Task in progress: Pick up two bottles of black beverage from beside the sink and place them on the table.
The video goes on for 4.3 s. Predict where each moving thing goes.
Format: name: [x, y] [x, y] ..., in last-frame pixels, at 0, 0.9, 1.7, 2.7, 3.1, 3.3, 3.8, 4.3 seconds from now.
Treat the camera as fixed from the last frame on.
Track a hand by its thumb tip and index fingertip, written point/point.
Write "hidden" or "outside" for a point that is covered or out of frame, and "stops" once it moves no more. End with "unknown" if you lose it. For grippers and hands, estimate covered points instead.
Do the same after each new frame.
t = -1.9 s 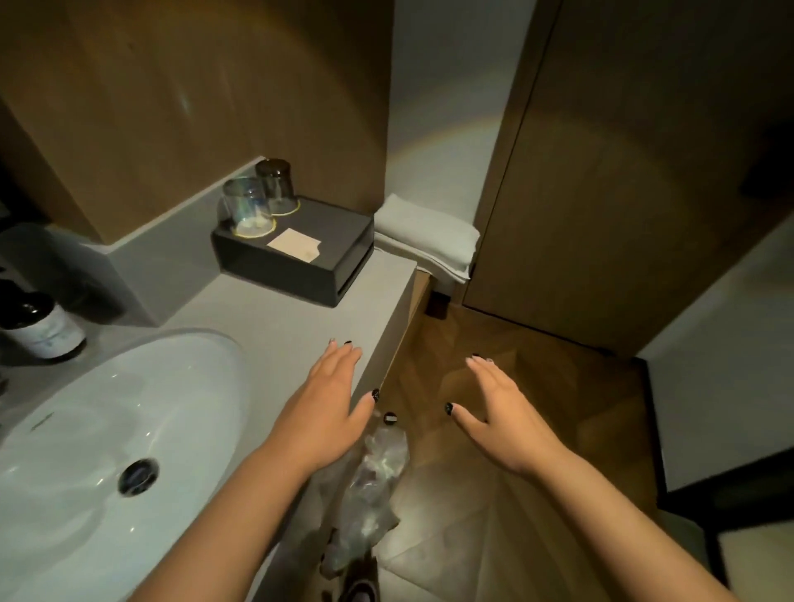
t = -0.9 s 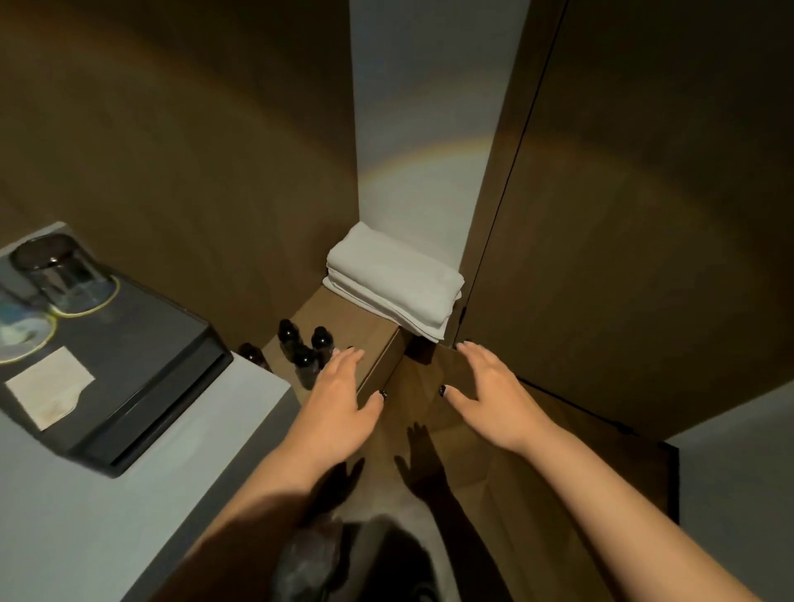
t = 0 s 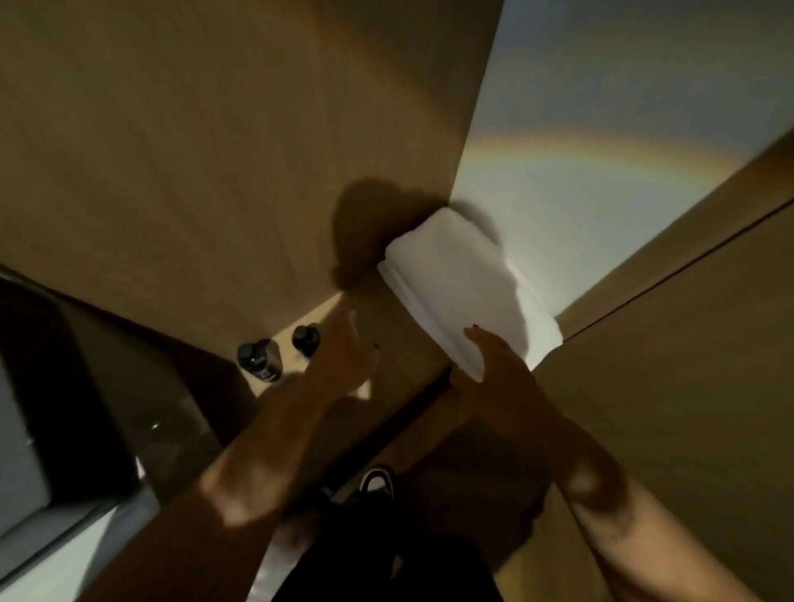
black beverage bottle: hidden [351, 358] [358, 346] [381, 343] [401, 319] [432, 304] [530, 260] [671, 279]
black beverage bottle: [306, 340] [306, 340] hidden [306, 337] [317, 304] [327, 294] [383, 305] [519, 332]
left hand: [372, 345]/[354, 323] [363, 350]/[345, 336] [350, 315]/[343, 321] [318, 332]/[294, 332] [320, 296]/[304, 294] [326, 270]/[317, 284] [358, 263]/[383, 271] [488, 253]/[519, 268]
right hand: [447, 365]/[464, 322] [406, 362]/[413, 351] [362, 371]/[357, 331] [367, 366]/[375, 349] [382, 344]/[392, 325] [409, 332]/[420, 318] [483, 292]/[496, 273] [725, 250]/[651, 278]

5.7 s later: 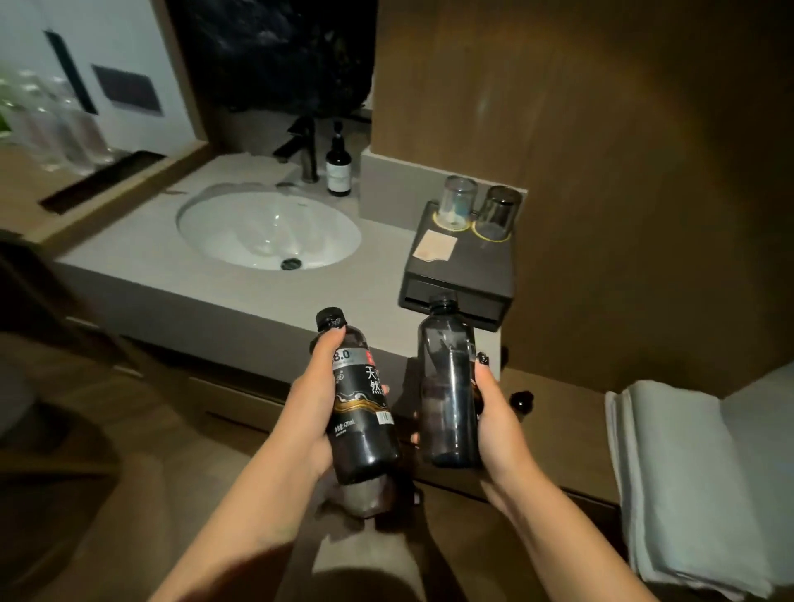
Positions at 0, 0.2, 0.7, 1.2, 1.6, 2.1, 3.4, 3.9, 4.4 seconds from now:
black beverage bottle: [448, 382] [373, 366] [285, 295] [202, 237] [103, 220] [36, 184] [40, 125] [40, 141] [40, 149]
black beverage bottle: [355, 400] [275, 387] [173, 303] [118, 250] [8, 219] outside outside outside outside
left hand: [352, 324]/[371, 355] [263, 314]/[290, 341] [160, 243]/[191, 270] [97, 197]/[134, 225] outside/[34, 197] outside outside [6, 135]/outside outside
right hand: [472, 361]/[431, 378] [396, 341]/[360, 360] [297, 272]/[273, 294] [217, 215]/[191, 235] [109, 197]/[96, 217] [37, 162]/[29, 185] [20, 122]/[45, 130] [20, 146]/[49, 139] [18, 153]/[49, 147]

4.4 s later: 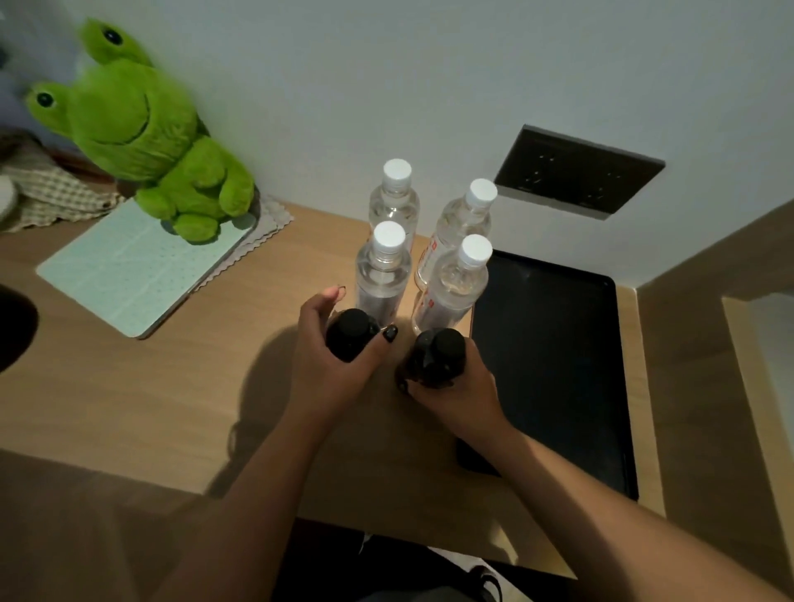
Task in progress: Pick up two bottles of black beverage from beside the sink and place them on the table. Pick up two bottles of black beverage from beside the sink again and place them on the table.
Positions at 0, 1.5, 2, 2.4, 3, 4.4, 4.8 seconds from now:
left hand: [392, 337]/[342, 289] outside outside outside outside outside outside
right hand: [406, 384]/[436, 343] outside unknown

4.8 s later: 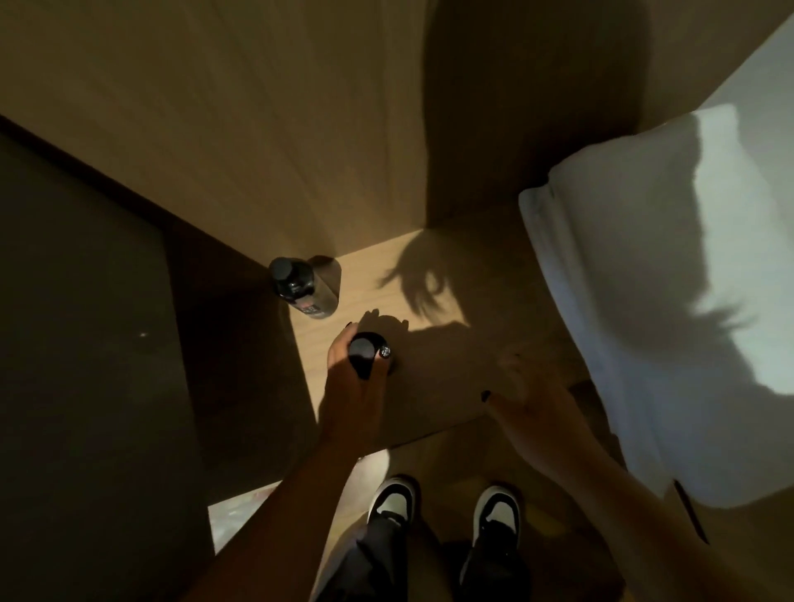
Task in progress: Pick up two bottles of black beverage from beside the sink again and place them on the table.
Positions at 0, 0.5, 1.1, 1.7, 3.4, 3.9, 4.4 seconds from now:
black beverage bottle: [368, 356] [365, 352] [436, 346] [444, 350] hidden hidden hidden
left hand: [378, 351]/[353, 323] [325, 317]/[330, 309] [368, 307]/[373, 296] [323, 281]/[276, 274] unknown
right hand: [493, 390]/[491, 362] [447, 401]/[465, 348] [424, 398]/[439, 362] [425, 396]/[438, 362] unknown

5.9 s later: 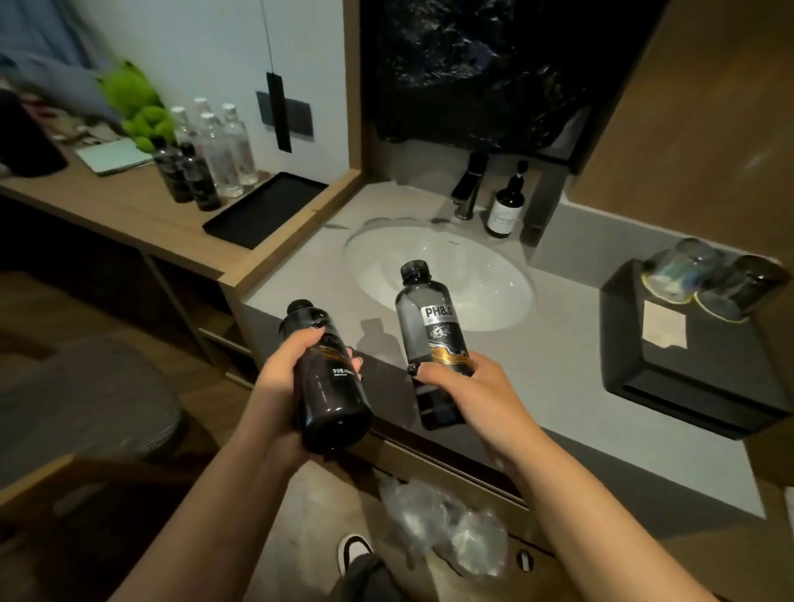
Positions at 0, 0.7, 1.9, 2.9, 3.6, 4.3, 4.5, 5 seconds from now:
black beverage bottle: [198, 177] [198, 177] [198, 177] [198, 177] [198, 177] [204, 173] [201, 168] [189, 162]
black beverage bottle: [434, 344] [322, 225] [222, 153] [206, 172] [191, 198] [186, 192] [182, 185] [170, 175]
black beverage bottle: [325, 379] [246, 250] [165, 159] [165, 161] [157, 187] [155, 168] [158, 169] [161, 170]
left hand: [333, 329]/[345, 344] [239, 198]/[250, 216] [169, 125]/[147, 136] [166, 152]/[155, 135] [152, 181]/[149, 165] [156, 163]/[155, 124] [158, 163]/[166, 128] [156, 155]/[172, 140]
right hand: [412, 371]/[417, 366] [301, 229]/[307, 226] [190, 149]/[210, 145] [178, 161]/[193, 154] [160, 187]/[179, 179] [172, 155]/[211, 163] [172, 152]/[202, 151] [150, 149]/[185, 148]

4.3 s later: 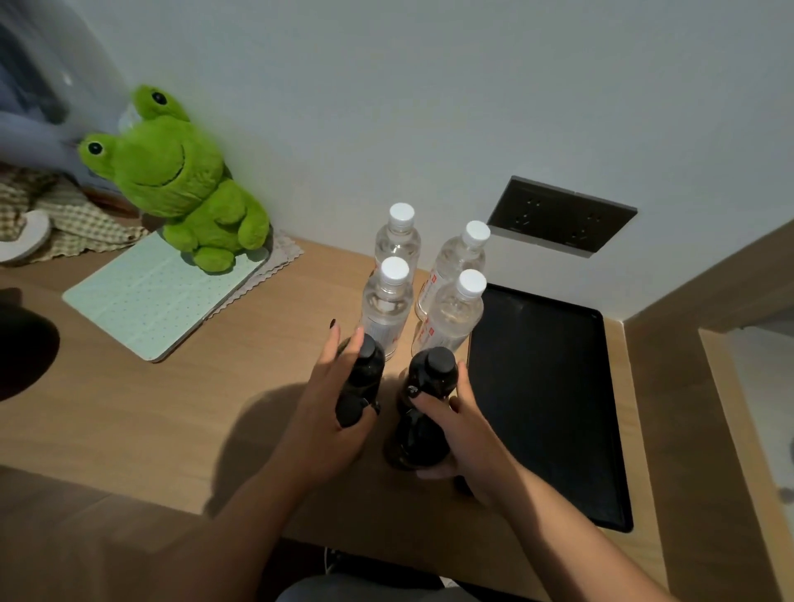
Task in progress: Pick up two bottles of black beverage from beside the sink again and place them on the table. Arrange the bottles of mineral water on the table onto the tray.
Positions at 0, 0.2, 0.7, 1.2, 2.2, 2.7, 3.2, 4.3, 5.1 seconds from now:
black beverage bottle: [432, 374] [434, 373] [419, 373] [378, 362] [295, 305] stops
black beverage bottle: [365, 360] [364, 354] [363, 353] [332, 343] [272, 261] stops
black beverage bottle: [422, 434] [422, 430] [408, 429] [357, 415] [265, 345] [273, 360] stops
black beverage bottle: [354, 405] [362, 407] [360, 399] [310, 386] [245, 293] [232, 295] stops
clear water bottle with white cap: [387, 305] [387, 305] [387, 305] [387, 305] [387, 305] [387, 305] [383, 307] [370, 286] [359, 299]
clear water bottle with white cap: [452, 314] [452, 314] [452, 314] [452, 314] [452, 314] [452, 314] [451, 317] [444, 291] [439, 304]
left hand: [371, 410]/[366, 330] [376, 407]/[393, 337] [366, 389]/[387, 341] [323, 371]/[340, 358] [267, 275]/[266, 260] [330, 248]/[328, 205] [407, 313]/[325, 289] [393, 338]/[370, 311] [378, 337]/[351, 308]
right hand: [412, 390]/[448, 355] [414, 387]/[439, 343] [406, 426]/[420, 354] [344, 402]/[368, 340] [238, 316]/[287, 278] [408, 329]/[403, 305] [445, 314]/[479, 274] [404, 348]/[453, 332] [398, 351]/[459, 329]

